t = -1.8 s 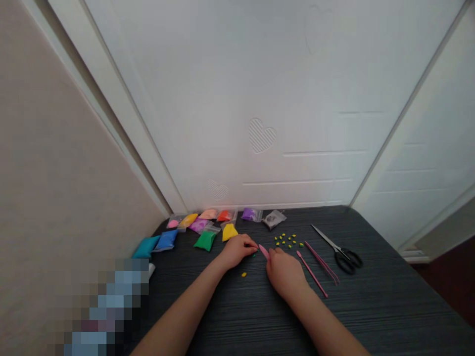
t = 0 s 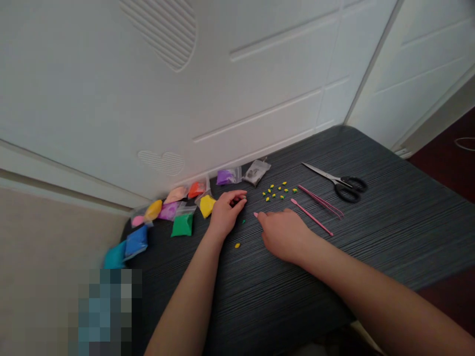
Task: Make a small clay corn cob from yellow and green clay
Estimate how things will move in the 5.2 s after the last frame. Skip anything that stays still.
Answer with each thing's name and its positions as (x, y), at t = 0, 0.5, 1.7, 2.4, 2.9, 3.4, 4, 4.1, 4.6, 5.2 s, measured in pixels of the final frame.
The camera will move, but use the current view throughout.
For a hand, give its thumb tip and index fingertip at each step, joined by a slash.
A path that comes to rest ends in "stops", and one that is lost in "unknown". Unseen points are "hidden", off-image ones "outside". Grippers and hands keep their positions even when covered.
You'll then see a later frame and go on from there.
pink plastic clay knife: (257, 216) (258, 212) hidden hidden (272, 225) stops
left hand: (245, 200)/(247, 193) (241, 197)/(243, 190) (241, 195)/(240, 199) (235, 196)/(232, 195) (233, 196)/(232, 196) (229, 193)/(232, 197) (234, 196)/(234, 195) (234, 196)/(234, 195) (235, 197)/(235, 190) (231, 195)/(233, 199)
right hand: (265, 226)/(257, 216) (267, 224)/(258, 212) (251, 223)/(255, 222) (242, 223)/(246, 224) (265, 194)/(258, 193) (264, 204)/(276, 207) (272, 209)/(274, 210) (271, 210)/(276, 211) (276, 210)/(274, 209) (273, 194)/(273, 195)

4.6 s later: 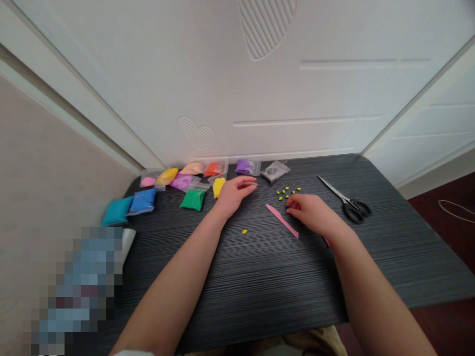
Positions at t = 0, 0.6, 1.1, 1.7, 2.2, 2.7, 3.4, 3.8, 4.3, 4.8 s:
pink plastic clay knife: (283, 221) (283, 221) (283, 221) (270, 208) (271, 208) (278, 224) (272, 208) stops
left hand: (257, 187)/(256, 181) (254, 183)/(253, 189) (251, 181)/(254, 183) (244, 201)/(244, 188) (247, 212)/(244, 211) (243, 210)/(246, 206) (246, 212)/(248, 208) (248, 215)/(247, 209) (245, 211)/(248, 211) (255, 219)/(255, 217)
right hand: (290, 210)/(287, 209) (295, 194)/(292, 194) (287, 195)/(282, 195) (274, 207)/(269, 206) (272, 211)/(266, 210) (273, 208)/(272, 209) stops

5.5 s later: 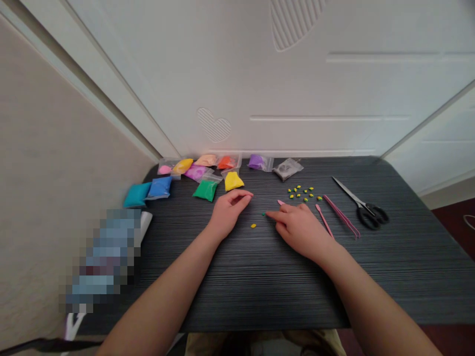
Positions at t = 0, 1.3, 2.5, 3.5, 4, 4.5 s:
left hand: (251, 198)/(253, 196) (243, 193)/(245, 192) (242, 193)/(245, 193) (235, 189)/(239, 189) stops
right hand: (278, 220)/(267, 214) (277, 219)/(267, 207) (272, 222)/(264, 211) (268, 216)/(266, 207) (266, 211)/(267, 210) (267, 217)/(266, 211)

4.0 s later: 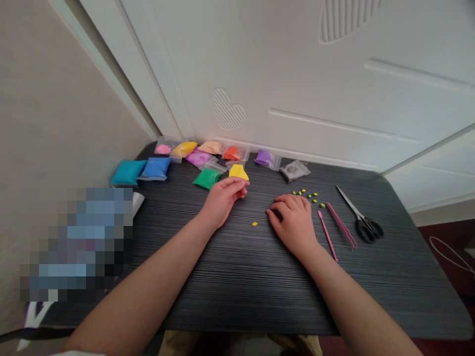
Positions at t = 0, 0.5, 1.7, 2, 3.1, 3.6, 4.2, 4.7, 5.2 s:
right hand: (272, 211)/(272, 210) (273, 218)/(272, 211) (271, 233)/(268, 211) (270, 233)/(268, 211) (265, 238)/(267, 211) stops

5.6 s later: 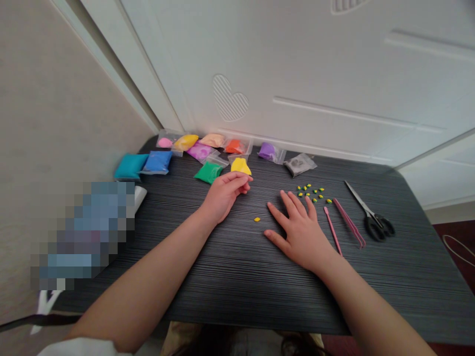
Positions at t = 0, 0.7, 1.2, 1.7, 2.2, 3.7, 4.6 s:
left hand: (248, 178)/(252, 179) (248, 179)/(252, 180) (248, 179)/(252, 180) (249, 179)/(253, 181) (248, 179)/(252, 181) (262, 208)/(262, 207) (258, 222)/(260, 220)

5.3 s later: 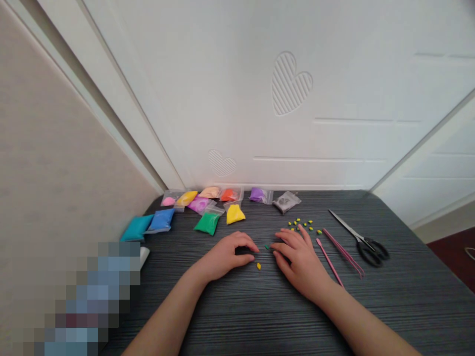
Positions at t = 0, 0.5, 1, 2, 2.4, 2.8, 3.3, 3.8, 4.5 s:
left hand: (254, 259)/(260, 254) (234, 228)/(236, 225) (222, 224)/(224, 222) (233, 223)/(237, 221) (240, 228)/(242, 232) (242, 230)/(243, 231) (241, 228)/(242, 231) (241, 228)/(243, 230) (243, 218)/(244, 224)
right hand: (278, 254)/(271, 249) (271, 254)/(267, 250) (267, 260)/(267, 256) (270, 263)/(273, 258) (271, 260)/(273, 256) (271, 258)/(272, 255) (271, 256)/(273, 255) (271, 256)/(271, 256) (268, 253)/(266, 248)

